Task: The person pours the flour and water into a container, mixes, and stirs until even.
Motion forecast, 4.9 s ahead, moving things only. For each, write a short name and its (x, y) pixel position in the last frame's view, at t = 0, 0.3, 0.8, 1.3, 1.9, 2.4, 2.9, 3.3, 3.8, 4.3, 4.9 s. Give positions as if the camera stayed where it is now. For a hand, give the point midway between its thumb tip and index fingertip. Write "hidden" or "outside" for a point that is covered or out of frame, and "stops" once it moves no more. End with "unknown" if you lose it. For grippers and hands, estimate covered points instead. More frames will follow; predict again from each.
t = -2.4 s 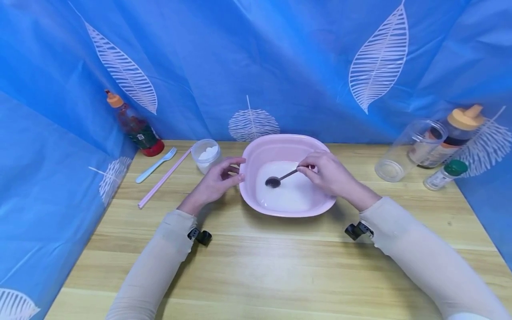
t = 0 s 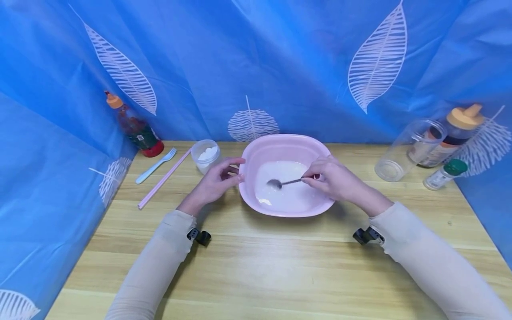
dark brown long-handled spoon: (289, 182) (315, 179) (291, 190) (310, 189) (299, 166) (292, 170) (309, 186) (289, 174) (312, 169) (292, 189) (301, 179)
right hand: (306, 181) (327, 178) (308, 186) (323, 185) (312, 166) (306, 171) (322, 183) (305, 172) (324, 166) (310, 187) (315, 178)

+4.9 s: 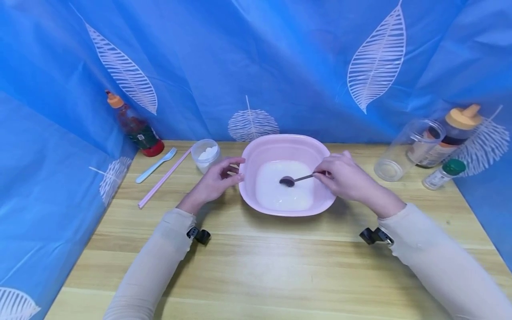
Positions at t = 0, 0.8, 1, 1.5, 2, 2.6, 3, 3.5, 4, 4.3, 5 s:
dark brown long-handled spoon: (301, 179) (311, 171) (296, 181) (312, 184) (293, 165) (299, 181) (309, 194) (287, 174) (312, 171) (292, 186) (320, 179)
right hand: (315, 178) (323, 171) (312, 182) (325, 183) (307, 165) (314, 182) (322, 191) (302, 172) (324, 170) (309, 186) (337, 182)

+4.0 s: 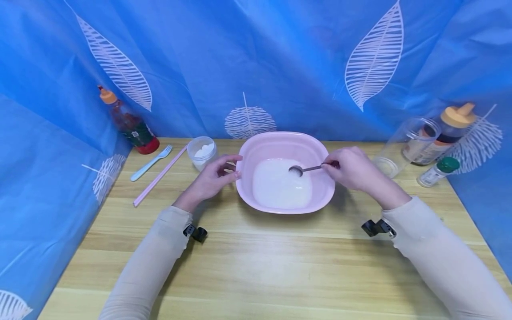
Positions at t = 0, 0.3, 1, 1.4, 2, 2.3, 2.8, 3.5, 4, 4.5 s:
dark brown long-handled spoon: (310, 169) (289, 184) (317, 177) (322, 176) (335, 171) (348, 173) (378, 192) (375, 212) stops
right hand: (322, 167) (306, 184) (334, 180) (344, 181) (363, 180) (378, 183) (406, 210) (401, 229) (397, 230) (394, 231)

